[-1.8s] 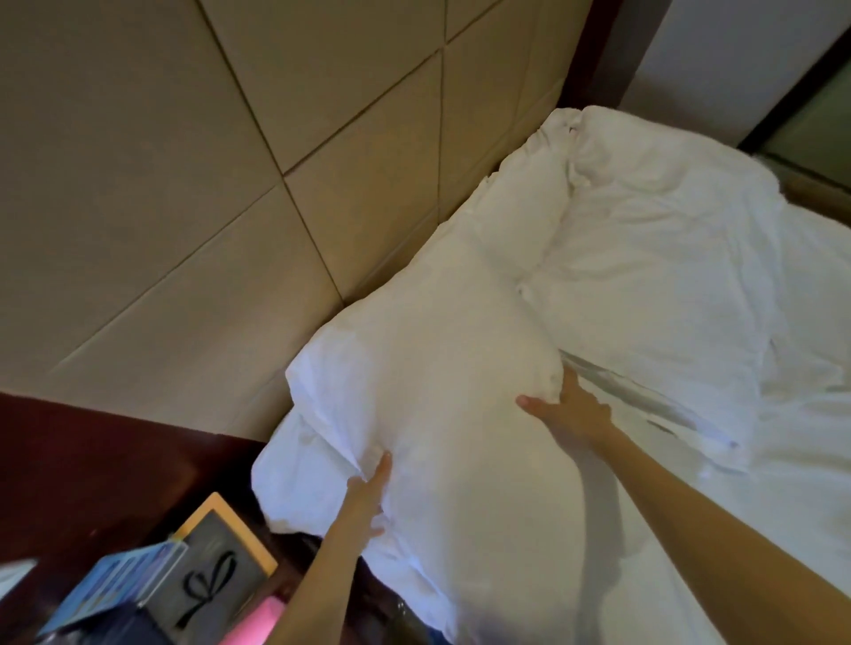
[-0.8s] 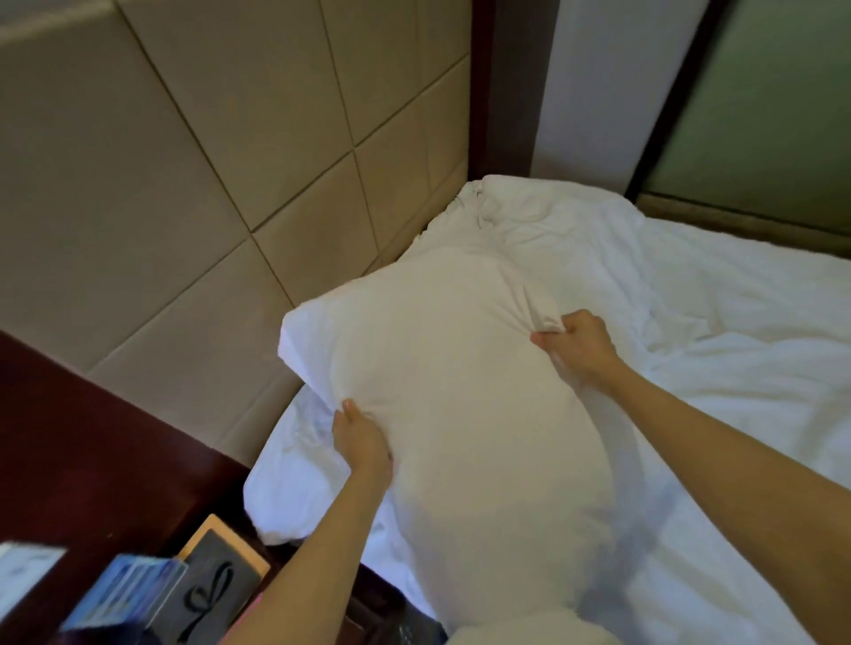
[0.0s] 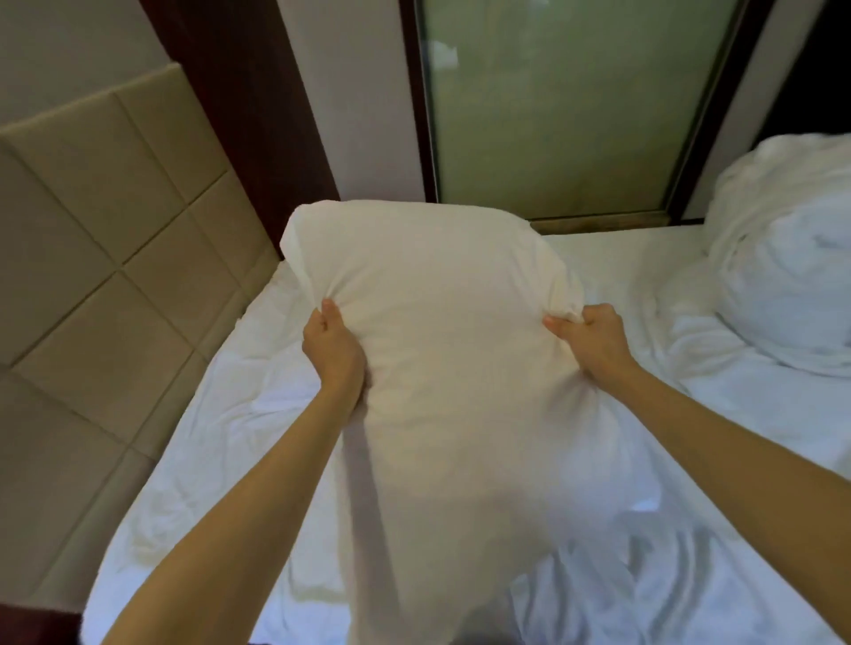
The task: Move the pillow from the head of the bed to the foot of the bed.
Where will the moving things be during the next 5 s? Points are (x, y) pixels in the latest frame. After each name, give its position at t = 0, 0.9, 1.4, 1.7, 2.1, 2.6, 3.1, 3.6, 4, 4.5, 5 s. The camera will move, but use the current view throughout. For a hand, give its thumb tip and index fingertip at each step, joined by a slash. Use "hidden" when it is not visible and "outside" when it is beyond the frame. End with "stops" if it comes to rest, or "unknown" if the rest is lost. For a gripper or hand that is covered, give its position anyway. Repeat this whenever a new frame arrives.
plump white pillow: (459, 392) (726, 411) outside outside outside outside outside outside outside outside hidden
left hand: (321, 303)/(343, 311) (747, 291)/(772, 333) outside outside outside outside outside outside (845, 568)/outside (648, 574)/(642, 559) (506, 541)/(508, 528)
right hand: (545, 320)/(560, 338) outside outside outside outside outside outside outside outside (715, 470)/(714, 478) (579, 446)/(576, 452)

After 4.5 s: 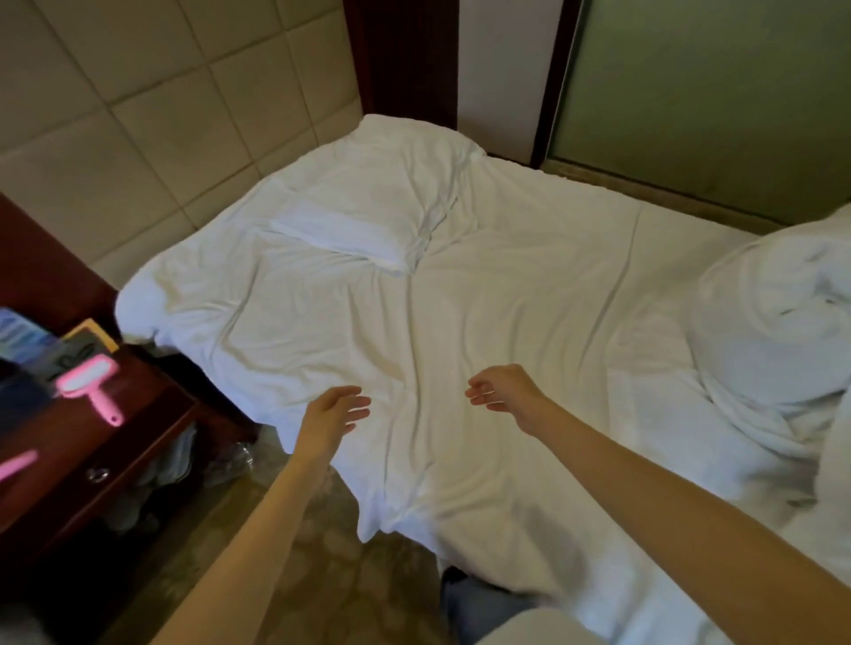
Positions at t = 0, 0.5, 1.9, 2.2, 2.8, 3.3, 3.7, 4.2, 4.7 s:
flat white pillow: (379, 193) (379, 193) (379, 193) (379, 193) (379, 193) (384, 195) (377, 180) (348, 128) (291, 125)
left hand: (350, 397)/(362, 393) (292, 339)/(303, 336) (220, 227)/(231, 227) (251, 194)/(259, 194) (313, 150)/(314, 152) (351, 154)/(337, 166) (340, 139)/(335, 150) (303, 62)/(306, 72) (227, 41)/(236, 47)
right hand: (476, 382)/(470, 386) (403, 323)/(398, 326) (330, 227)/(328, 226) (353, 204)/(349, 204) (395, 158)/(408, 164) (412, 169)/(440, 184) (413, 155)/(423, 155) (400, 79)/(411, 77) (347, 63)/(366, 54)

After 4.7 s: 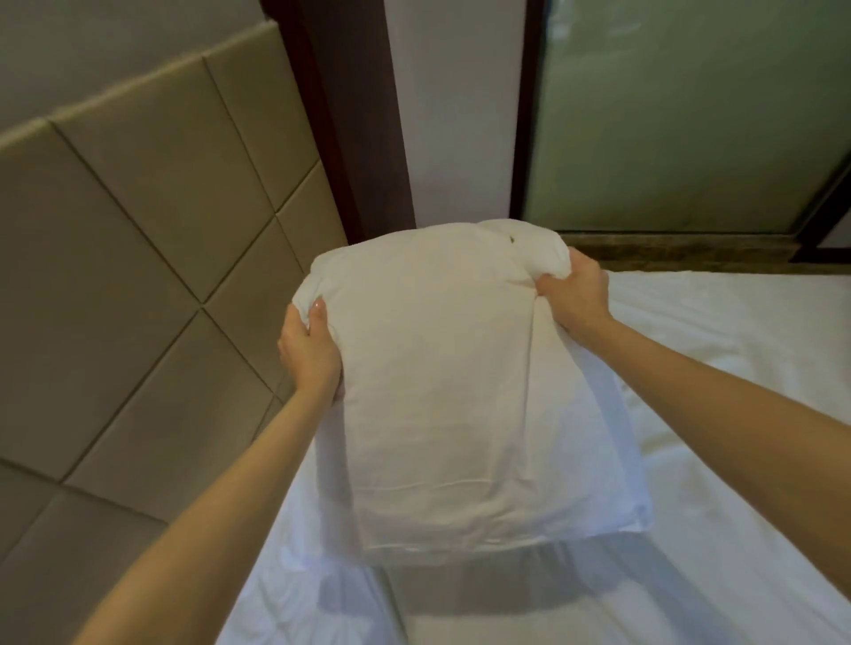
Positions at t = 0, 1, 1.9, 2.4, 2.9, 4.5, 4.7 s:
flat white pillow: (459, 392) outside outside hidden hidden outside outside
left hand: (314, 300)/(320, 300) outside outside unknown
right hand: (541, 277)/(553, 253) outside outside unknown

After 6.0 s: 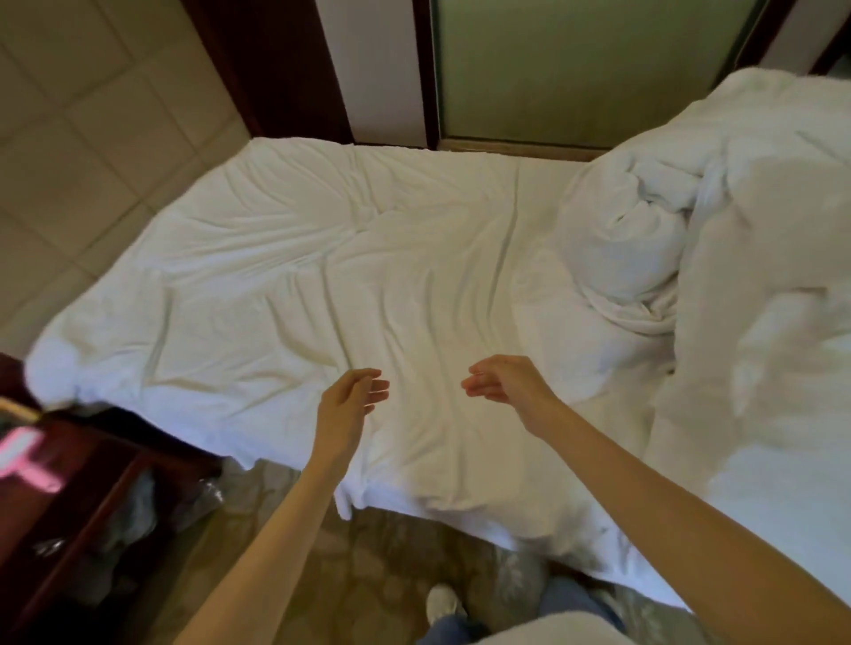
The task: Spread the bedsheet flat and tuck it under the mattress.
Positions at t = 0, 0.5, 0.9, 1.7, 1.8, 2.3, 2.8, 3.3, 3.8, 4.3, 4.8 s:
white bedsheet: (399, 313) (399, 313) (399, 313) (399, 313) (399, 313) (399, 313) (205, 276) (183, 281) (150, 273) (162, 277) (162, 279)
left hand: (362, 381)/(381, 376) (252, 377)/(265, 373) (181, 384)/(194, 376) (46, 364)/(57, 361) (45, 357)/(53, 353) (50, 335)/(40, 338) (101, 363)/(99, 373) (76, 355)/(73, 353) (9, 331)/(15, 325) (24, 359)/(19, 367) (18, 361)/(18, 369)
right hand: (477, 371)/(470, 374) (348, 337)/(344, 340) (282, 336)/(278, 338) (143, 324)/(137, 326) (143, 318)/(138, 321) (140, 303)/(138, 307) (140, 337)/(151, 348) (139, 355)/(132, 351) (83, 338)/(77, 333) (79, 352)/(90, 349) (90, 363)/(93, 369)

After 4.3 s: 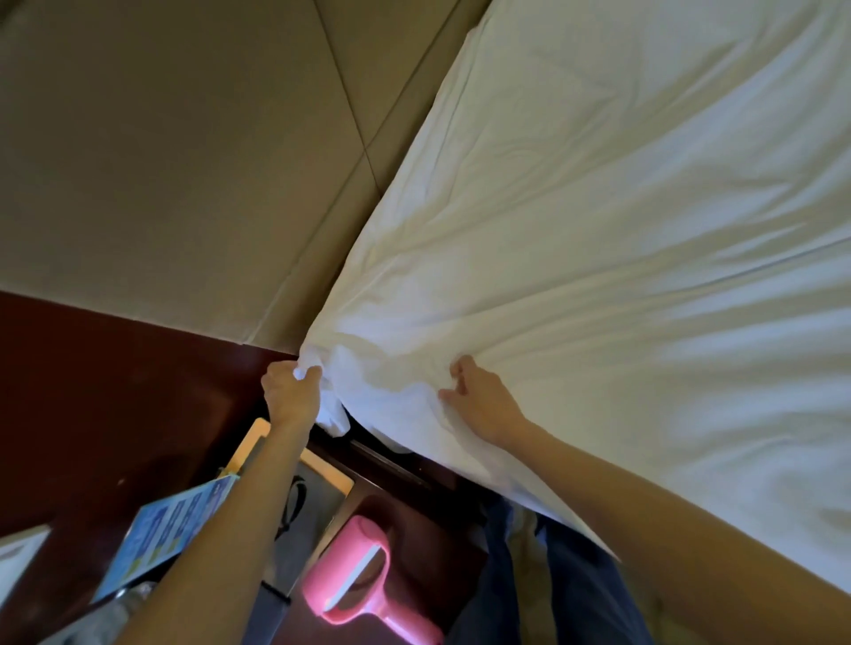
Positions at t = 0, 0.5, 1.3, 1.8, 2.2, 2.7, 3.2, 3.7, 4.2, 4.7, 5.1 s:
white bedsheet: (625, 253) (612, 253) (573, 255) (586, 261) (632, 274) (665, 293) (665, 293) outside outside outside outside
left hand: (314, 367)/(295, 371) (297, 363)/(288, 370) (318, 374)/(310, 386) (305, 392)/(311, 404) (326, 380)/(312, 388) (538, 350)/(531, 349) (755, 467)/(750, 464) (773, 542)/(774, 531) (767, 538)/(765, 532) (786, 516)/(787, 517) (805, 499)/(808, 498)
right hand: (441, 390)/(453, 382) (454, 409)/(453, 416) (455, 365)/(461, 350) (450, 389)/(448, 380) (504, 400)/(498, 394) (667, 417)/(651, 409) outside outside outside outside outside

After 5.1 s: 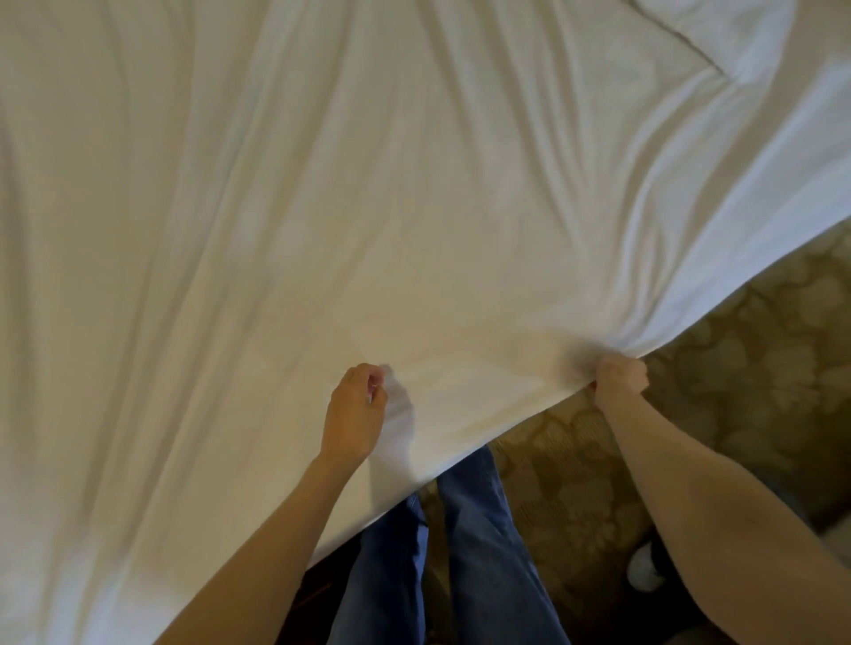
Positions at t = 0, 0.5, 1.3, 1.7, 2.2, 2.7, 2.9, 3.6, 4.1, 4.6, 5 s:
white bedsheet: (359, 233) (333, 228) (333, 228) (14, 365) outside outside outside outside (283, 207) stops
left hand: (374, 385)/(380, 378) (280, 410)/(287, 404) outside outside outside outside outside outside outside outside outside
right hand: (617, 363)/(625, 372) (408, 351)/(400, 353) (13, 498)/(16, 479) (6, 481)/(16, 468) outside outside outside outside outside (23, 395)/(37, 395) (84, 261)/(93, 264)

